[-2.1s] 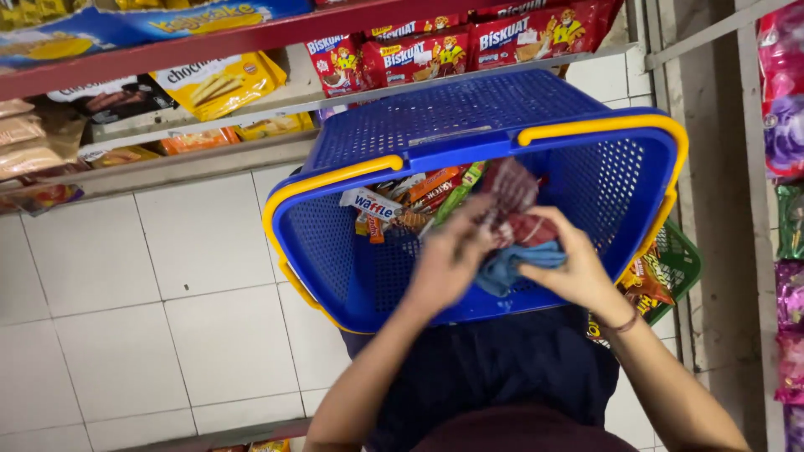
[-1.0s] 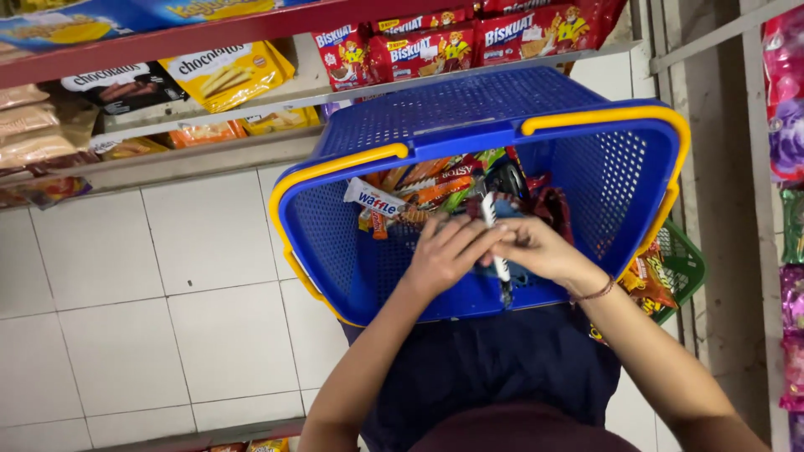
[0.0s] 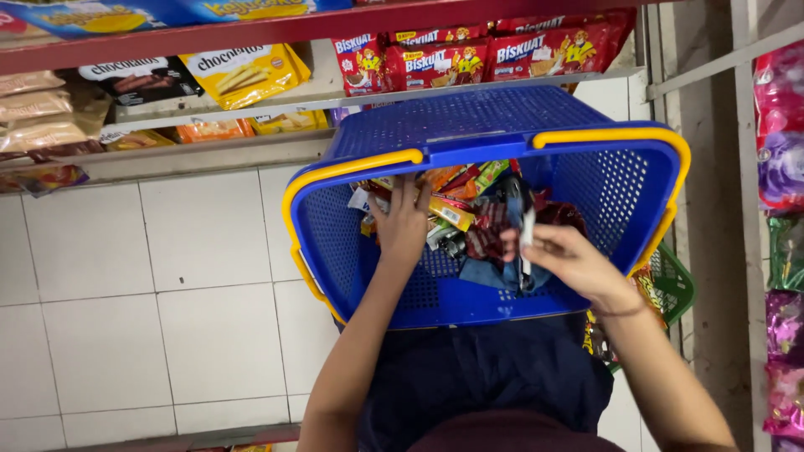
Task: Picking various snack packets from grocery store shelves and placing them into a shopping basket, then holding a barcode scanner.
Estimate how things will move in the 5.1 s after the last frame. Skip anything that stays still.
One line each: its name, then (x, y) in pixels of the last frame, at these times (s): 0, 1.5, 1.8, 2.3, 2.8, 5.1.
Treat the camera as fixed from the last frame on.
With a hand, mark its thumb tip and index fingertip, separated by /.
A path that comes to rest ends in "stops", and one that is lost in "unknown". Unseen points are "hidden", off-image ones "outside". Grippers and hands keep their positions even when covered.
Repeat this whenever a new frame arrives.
yellow wafer stick packet: (448, 212) (397, 170) (397, 170) (414, 155) (442, 164) outside
white Waffle packet: (362, 200) (380, 187) (365, 178) (353, 182) (378, 201) (378, 201)
left hand: (420, 208)/(425, 185) (378, 200)/(368, 197) (397, 189)/(351, 172) (391, 211)/(385, 184) (431, 206)/(429, 203) (676, 64)/outside
right hand: (526, 251)/(509, 243) (459, 66)/(472, 57) (402, 235)/(409, 229) (434, 192)/(436, 186) (478, 182)/(478, 169) outside

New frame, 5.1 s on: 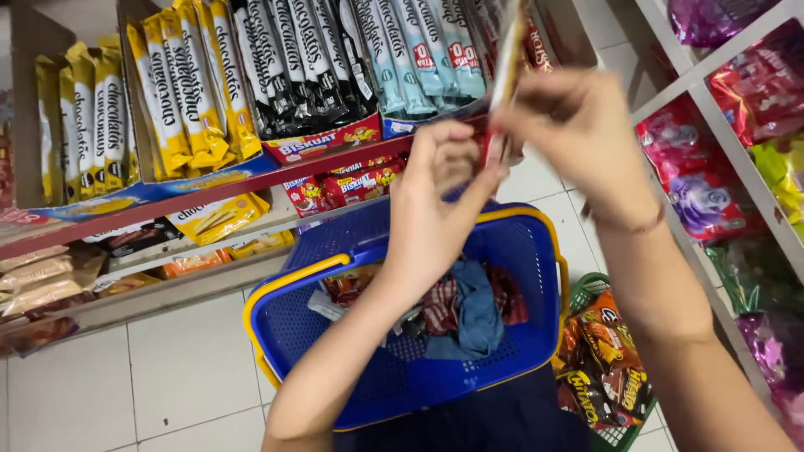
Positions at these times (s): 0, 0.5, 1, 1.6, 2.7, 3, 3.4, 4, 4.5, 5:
red plaid cloth: (442, 305) (442, 305) (442, 305) (453, 263) (349, 259) stops
blue cloth: (475, 314) (475, 314) (476, 289) (433, 280) (401, 258) stops
black barcode scanner: hidden hidden hidden hidden (549, 268) (571, 268) (580, 270) (577, 267) (486, 285) (474, 298)
white and orange snack stick: hidden hidden hidden hidden (449, 278) (448, 286) (451, 287) (451, 300) (443, 330) (396, 300)
left hand: (493, 171)/(469, 134) (442, 132)/(441, 86) (474, 313)/(477, 268) (448, 307)/(436, 282) (430, 300)/(431, 282) (431, 294)/(432, 285) (434, 295)/(432, 282) (438, 308)/(437, 283) (433, 318)/(439, 314) (396, 308)/(398, 287)

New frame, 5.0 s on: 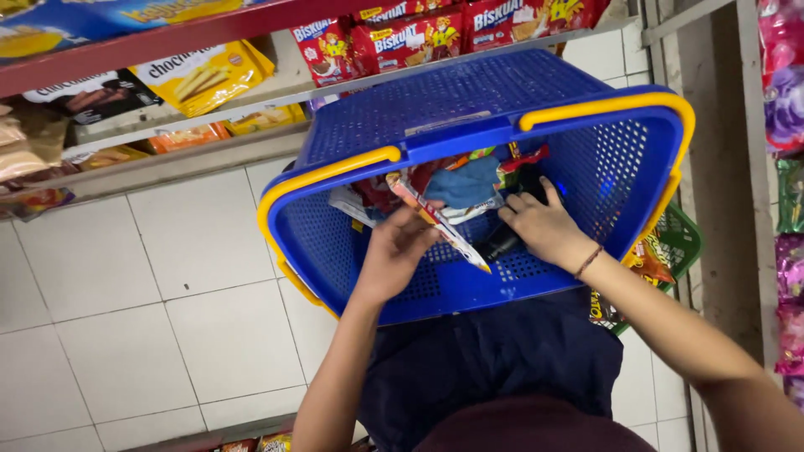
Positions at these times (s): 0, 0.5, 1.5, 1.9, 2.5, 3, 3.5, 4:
red plaid cloth: (383, 190) (383, 190) (383, 190) (383, 190) (455, 180) (479, 214) (473, 193) (482, 171)
blue cloth: (462, 186) (462, 186) (462, 186) (462, 186) (455, 211) (385, 215) (385, 215) hidden
black barcode scanner: (518, 223) (516, 216) (513, 196) stops
white and orange snack stick: (437, 223) (493, 242) outside hidden hidden hidden hidden hidden
left hand: (436, 233)/(440, 207) (494, 244)/(489, 219) (501, 213)/(501, 193) (473, 244)/(470, 227) (447, 199)/(432, 182) (386, 177)/(369, 161) (375, 165)/(359, 156) (405, 236)/(406, 218)
right hand: (525, 225)/(507, 214) (524, 237)/(507, 204) outside unknown

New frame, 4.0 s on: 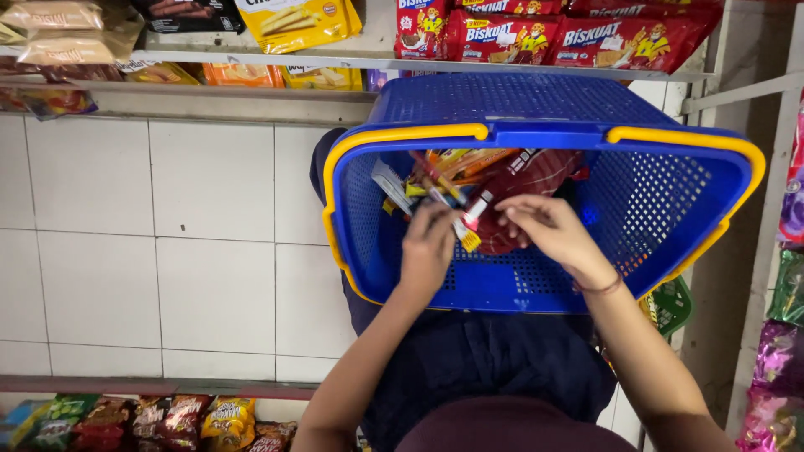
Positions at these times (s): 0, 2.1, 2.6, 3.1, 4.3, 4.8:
red plaid cloth: (521, 191) (521, 191) (554, 179) (558, 186) (523, 243) (524, 271)
blue cloth: hidden hidden hidden (450, 209) (508, 209) (513, 231)
red snack stick packet: (492, 191) (552, 158) (552, 158) (552, 158) (549, 247) (561, 278)
left hand: (449, 229)/(457, 212) (460, 179)/(453, 149) (530, 221)/(513, 183) (525, 216)/(517, 203) (444, 190)/(447, 170) (471, 187)/(476, 175)

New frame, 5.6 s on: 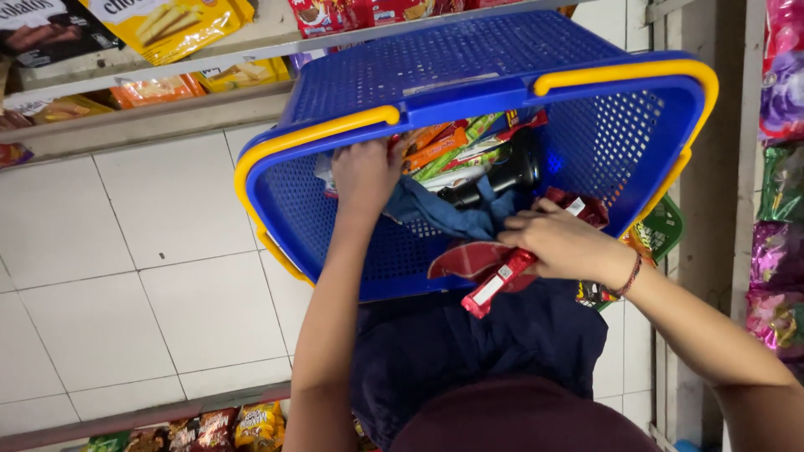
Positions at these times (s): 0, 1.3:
red plaid cloth: (490, 260) (497, 283)
blue cloth: (450, 213) (468, 235)
red snack stick packet: (515, 264) (533, 285)
left hand: (408, 155)/(391, 135) (431, 186)/(430, 162)
right hand: (528, 270)/(499, 244) (542, 296)/(513, 268)

